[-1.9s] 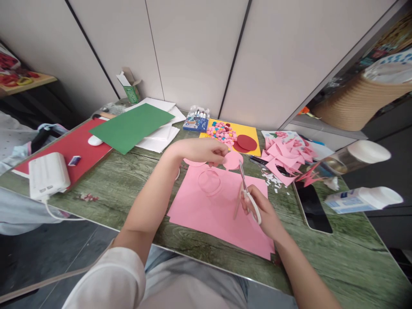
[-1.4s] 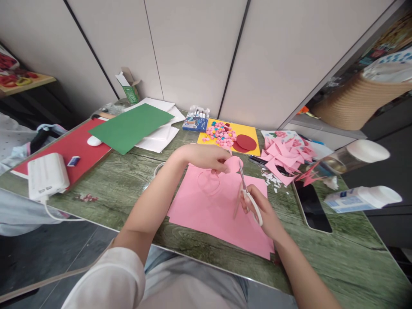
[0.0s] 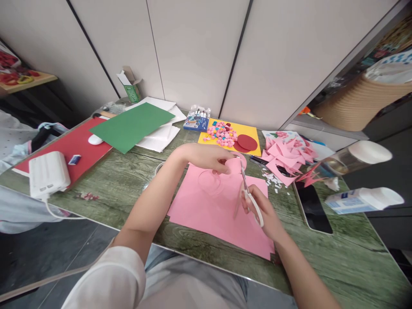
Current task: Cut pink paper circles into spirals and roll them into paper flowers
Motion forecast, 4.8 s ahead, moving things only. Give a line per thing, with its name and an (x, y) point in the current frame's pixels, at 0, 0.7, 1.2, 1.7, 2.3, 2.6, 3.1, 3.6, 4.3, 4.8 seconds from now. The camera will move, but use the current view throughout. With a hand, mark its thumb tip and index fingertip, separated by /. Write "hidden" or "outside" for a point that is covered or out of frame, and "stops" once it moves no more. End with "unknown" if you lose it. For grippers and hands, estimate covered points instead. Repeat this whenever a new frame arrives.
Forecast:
left hand: (226, 171)/(226, 173) (224, 163)/(219, 165) (228, 171)/(230, 174) (223, 165)/(221, 168) (226, 167)/(220, 168) (224, 170)/(221, 173) (223, 164)/(217, 166) (225, 165)/(219, 166) (225, 166)/(219, 167) (228, 159)/(222, 163)

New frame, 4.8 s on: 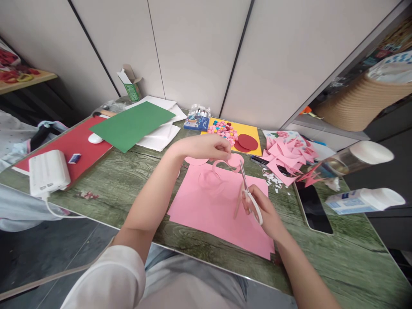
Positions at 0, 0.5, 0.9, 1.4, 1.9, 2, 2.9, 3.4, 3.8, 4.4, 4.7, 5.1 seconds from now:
left hand: (228, 158)/(223, 162) (229, 169)/(222, 169) (228, 163)/(223, 166) (233, 162)/(224, 164) (229, 167)/(222, 168) (229, 166)/(222, 167) (235, 165)/(226, 167) (234, 164)/(228, 166) (228, 158)/(226, 162) (231, 162)/(227, 166) stops

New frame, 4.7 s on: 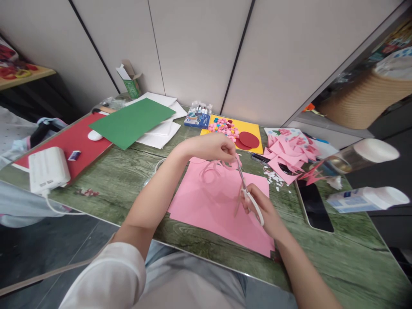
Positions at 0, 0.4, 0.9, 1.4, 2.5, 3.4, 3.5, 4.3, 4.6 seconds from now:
white-handled scissors: (248, 194) (248, 194) (256, 195) (267, 189) (277, 191) stops
pink paper spiral: (229, 163) (229, 164) (229, 160) (220, 165) (221, 176) stops
left hand: (233, 161)/(230, 165) (232, 159)/(230, 163) (233, 151)/(232, 156) (224, 157)/(223, 159) (218, 176)/(220, 167) (220, 182)/(220, 166) (221, 182)/(219, 167) (217, 174)/(233, 195) (214, 175)/(216, 173)
right hand: (244, 196)/(244, 200) (245, 197)/(245, 201) (253, 198)/(254, 200) (266, 192)/(272, 195) (230, 173)/(231, 179) (226, 181)/(227, 179) (228, 178)/(230, 179) (233, 177)/(235, 176) (229, 180)/(230, 180)

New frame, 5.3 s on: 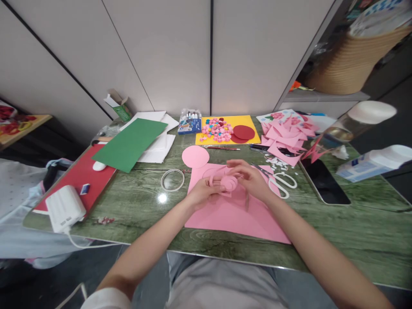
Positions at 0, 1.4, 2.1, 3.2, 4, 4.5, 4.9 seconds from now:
pink paper spiral: (226, 183) (223, 186) (223, 183) (224, 185) (221, 197) (223, 199) (225, 196)
left hand: (227, 189)/(229, 180) (227, 188)/(228, 182) (219, 178)/(219, 169) (226, 202)/(227, 185) (229, 225)/(226, 195) (230, 232)/(232, 203) (235, 225)/(232, 199)
right hand: (236, 178)/(230, 175) (229, 175)/(228, 163) (231, 184)/(229, 176) (245, 170)/(240, 167) (255, 203)/(247, 190) unknown

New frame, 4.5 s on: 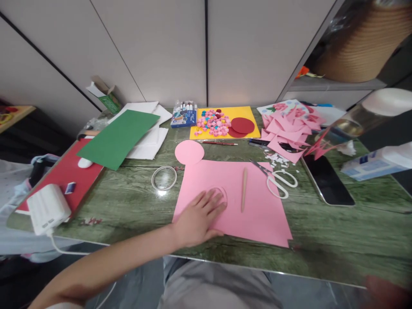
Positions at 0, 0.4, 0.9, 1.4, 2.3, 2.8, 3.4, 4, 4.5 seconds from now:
pink paper spiral: (217, 198) (219, 196) (220, 196) (220, 198) (228, 191) (220, 186) (227, 187) stops
white tape roll: (164, 178) (164, 178) (164, 178) (164, 178) (164, 178) (164, 178) (164, 176) (185, 172) (211, 178)
pointed wooden stick: (244, 190) (244, 190) (244, 190) (244, 190) (256, 169) (256, 180) (256, 180) (255, 165) (247, 153)
left hand: (223, 235)/(227, 203) (228, 229)/(226, 199) (214, 241)/(219, 208) (216, 244)/(220, 209) (246, 218)/(240, 187) (222, 236)/(224, 203) (176, 190)/(176, 183) (187, 182)/(185, 185) (212, 187)/(214, 192)

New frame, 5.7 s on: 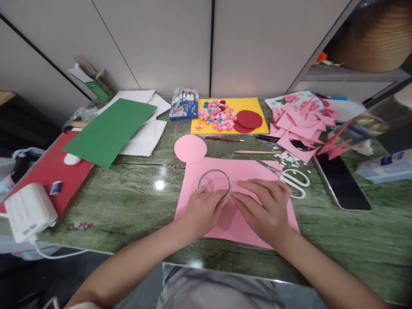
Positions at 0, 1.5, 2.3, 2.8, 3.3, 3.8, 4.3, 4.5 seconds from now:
white tape roll: (214, 185) (169, 158) stops
small white tape piece: hidden (226, 190) (231, 200) (233, 196) (234, 193) stops
left hand: (226, 200)/(228, 196) (224, 187)/(229, 196) (230, 202)/(231, 204) (219, 199)/(227, 193) (225, 212)/(231, 198) (225, 211)/(231, 197) stops
right hand: (239, 198)/(233, 196) (243, 224)/(227, 190) (238, 198)/(236, 201) (247, 203)/(247, 212) (238, 189)/(240, 197) stops

